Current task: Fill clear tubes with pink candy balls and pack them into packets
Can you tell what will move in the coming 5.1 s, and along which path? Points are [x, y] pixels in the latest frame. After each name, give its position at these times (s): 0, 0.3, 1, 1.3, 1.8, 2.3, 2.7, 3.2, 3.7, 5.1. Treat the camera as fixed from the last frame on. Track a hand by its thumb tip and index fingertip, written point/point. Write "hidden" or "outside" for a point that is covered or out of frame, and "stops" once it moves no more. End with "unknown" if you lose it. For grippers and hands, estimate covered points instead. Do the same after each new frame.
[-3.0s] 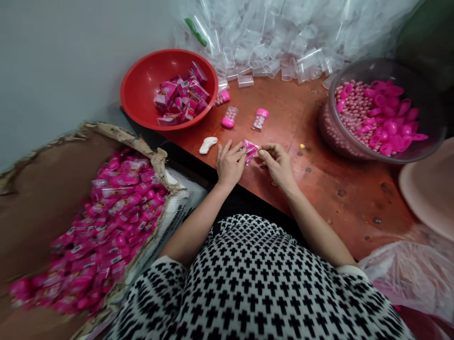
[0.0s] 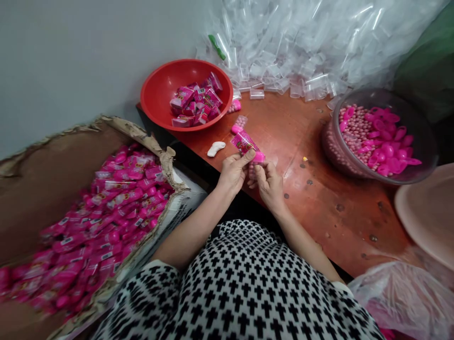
candy tube with pink cap: [256, 165] [256, 167] [259, 169] [259, 168] [257, 167] [253, 168] [173, 155] hidden hidden hidden
pink printed packet sleeve: [244, 144] [251, 145] [256, 146] [254, 149] [255, 151] [248, 159] [171, 154] hidden hidden hidden
candy tube with pink cap: [239, 125] [239, 125] [239, 125] [239, 125] [239, 125] [239, 125] [239, 125] [239, 125] [239, 125] [249, 166]
pink printed packet sleeve: hidden hidden hidden hidden hidden hidden hidden [256, 161] [255, 158] [234, 156]
left hand: [259, 146]/[251, 158] [262, 151]/[252, 163] [267, 154]/[257, 165] [267, 155]/[257, 166] [262, 159]/[254, 166] [260, 165]/[256, 172] [169, 166]/[195, 160] [258, 170]/[258, 163] [255, 163]/[250, 155] [233, 148]/[233, 153]
right hand: [255, 165]/[254, 167] [258, 166]/[254, 169] [261, 165]/[259, 165] [260, 166]/[260, 168] [260, 169]/[261, 166] [257, 177]/[261, 171] [252, 171]/[256, 167] [276, 162]/[278, 167] [258, 159]/[264, 151] [246, 170]/[249, 178]

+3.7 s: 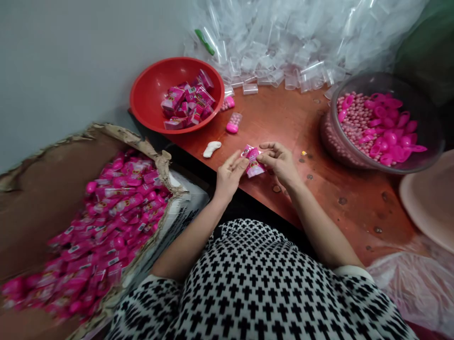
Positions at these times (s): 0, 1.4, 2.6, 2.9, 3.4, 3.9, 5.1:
candy tube with pink cap: [234, 123] [244, 165] [257, 166] [258, 163] [262, 169] [279, 170] [269, 169]
pink printed packet sleeve: [252, 156] [230, 154] [248, 142] [248, 143] [243, 141] [249, 145] [252, 149]
left hand: [251, 161]/[246, 153] [228, 147]/[228, 152] [262, 154]/[254, 164] [263, 152]/[256, 161] [245, 143]/[248, 147] [251, 145]/[249, 151] [259, 146]/[256, 154]
right hand: [254, 156]/[260, 148] [242, 169]/[246, 176] [255, 166]/[252, 172] [253, 167]/[253, 173] [261, 168]/[259, 176] [276, 168]/[274, 174] [267, 170]/[265, 174]

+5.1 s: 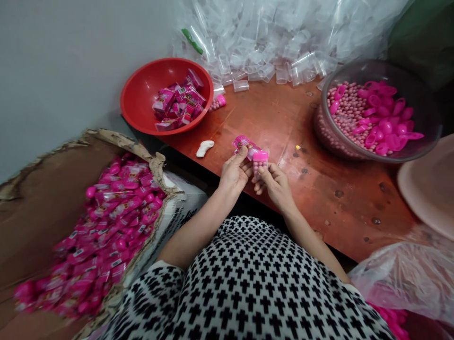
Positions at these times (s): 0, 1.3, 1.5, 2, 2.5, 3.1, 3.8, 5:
pink printed packet sleeve: [245, 146] [252, 145] [256, 149] [258, 151] [253, 156] hidden hidden hidden
candy tube with pink cap: [218, 102] [218, 102] [218, 102] [218, 102] [218, 102] [218, 102] [218, 102] [246, 122]
pink printed packet sleeve: hidden hidden hidden hidden hidden [247, 156] [249, 151] [212, 153]
left hand: [249, 143]/[247, 150] [267, 153]/[262, 158] [268, 161]/[260, 168] [264, 156]/[258, 165] [262, 160]/[257, 167] [246, 164]/[241, 153] [247, 156]/[246, 156] [214, 155]/[210, 160]
right hand: [258, 166]/[258, 171] [254, 166]/[256, 169] [256, 167]/[255, 173] [257, 165]/[266, 162] [260, 165]/[264, 164] [267, 157]/[269, 162] [247, 151]/[258, 141] [256, 112]/[255, 111]

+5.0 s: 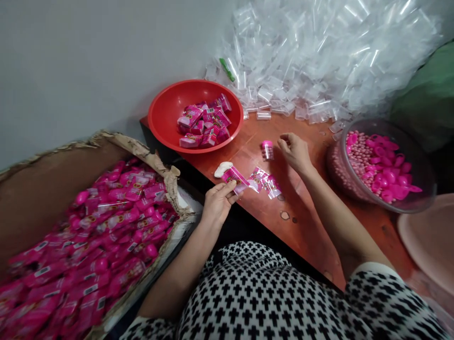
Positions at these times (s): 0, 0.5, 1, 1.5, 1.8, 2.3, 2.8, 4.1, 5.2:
candy tube with pink cap: [267, 150] [267, 167] [261, 189] [264, 189] [267, 191] [271, 195] [271, 192] hidden hidden
pink printed packet sleeve: [235, 178] [230, 174] [243, 174] [252, 171] [257, 170] [264, 172] [263, 177] hidden hidden
left hand: [238, 180]/[233, 184] [229, 171]/[231, 173] [248, 171]/[246, 174] [262, 174]/[258, 183] [269, 179]/[262, 184] [275, 185]/[267, 190] [273, 185]/[269, 188] [260, 185]/[244, 163] [288, 188]/[301, 175]
right hand: [279, 143]/[276, 142] [263, 166]/[269, 169] [260, 191]/[265, 192] [261, 192]/[265, 192] [264, 190]/[267, 191] [268, 192]/[269, 193] [273, 196]/[273, 189] [298, 177]/[296, 165] [343, 163]/[338, 161]

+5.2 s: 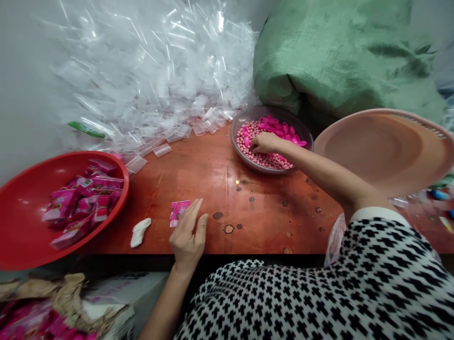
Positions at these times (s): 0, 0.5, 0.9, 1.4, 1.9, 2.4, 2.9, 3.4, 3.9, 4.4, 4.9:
translucent bowl of pink candy balls and caps: [272, 140] [271, 140] [264, 159] [260, 167] stops
clear plastic tube: hidden [262, 152] [251, 168] [248, 173] [247, 167] [210, 152] [225, 161] [236, 160] [245, 165] [250, 170] [250, 179]
pink plastic cap: hidden hidden hidden hidden hidden hidden hidden hidden [256, 146] [251, 155] [249, 169]
left hand: [205, 215]/[203, 200] [269, 173]/[268, 169] [250, 195]/[250, 190] [234, 179]/[232, 167] [248, 170]/[249, 164] [219, 156]/[211, 151] [231, 160]/[226, 156] [242, 157]/[236, 154] [249, 163]/[246, 158] [251, 171]/[254, 165] [252, 179]/[256, 185]
right hand: [253, 152]/[252, 151] [262, 148]/[261, 148] [253, 168]/[247, 171] [248, 177]/[248, 177] [254, 170]/[249, 159] [252, 156]/[254, 156] [242, 152]/[240, 151] [243, 167]/[241, 162] [255, 169]/[261, 159] [252, 177]/[262, 161] [254, 183]/[266, 173]

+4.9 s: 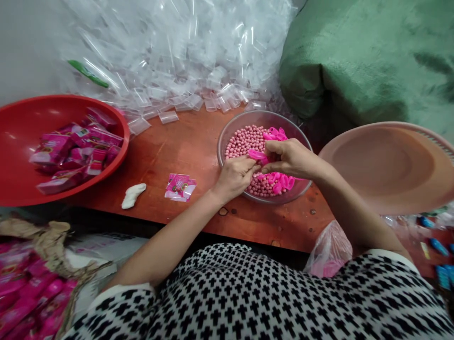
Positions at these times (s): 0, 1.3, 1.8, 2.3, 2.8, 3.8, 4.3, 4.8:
clear plastic tube: [256, 166] [254, 152] [251, 152] [193, 147] [197, 159] stops
pink plastic cap: [258, 156] [257, 141] [253, 140] [195, 136] [200, 150] stops
clear plastic tube: hidden hidden hidden [259, 171] [263, 156] stops
left hand: [258, 166]/[260, 174] [260, 148]/[256, 150] [257, 147]/[255, 152] [196, 139]/[193, 140] [250, 155]/[252, 140] [262, 153]/[265, 148] stops
right hand: [260, 171]/[274, 163] [249, 162]/[252, 131] [249, 159]/[252, 130] [260, 177]/[252, 169] [262, 163]/[262, 154] [271, 167]/[267, 169] [281, 151]/[276, 137] [281, 164]/[278, 156]

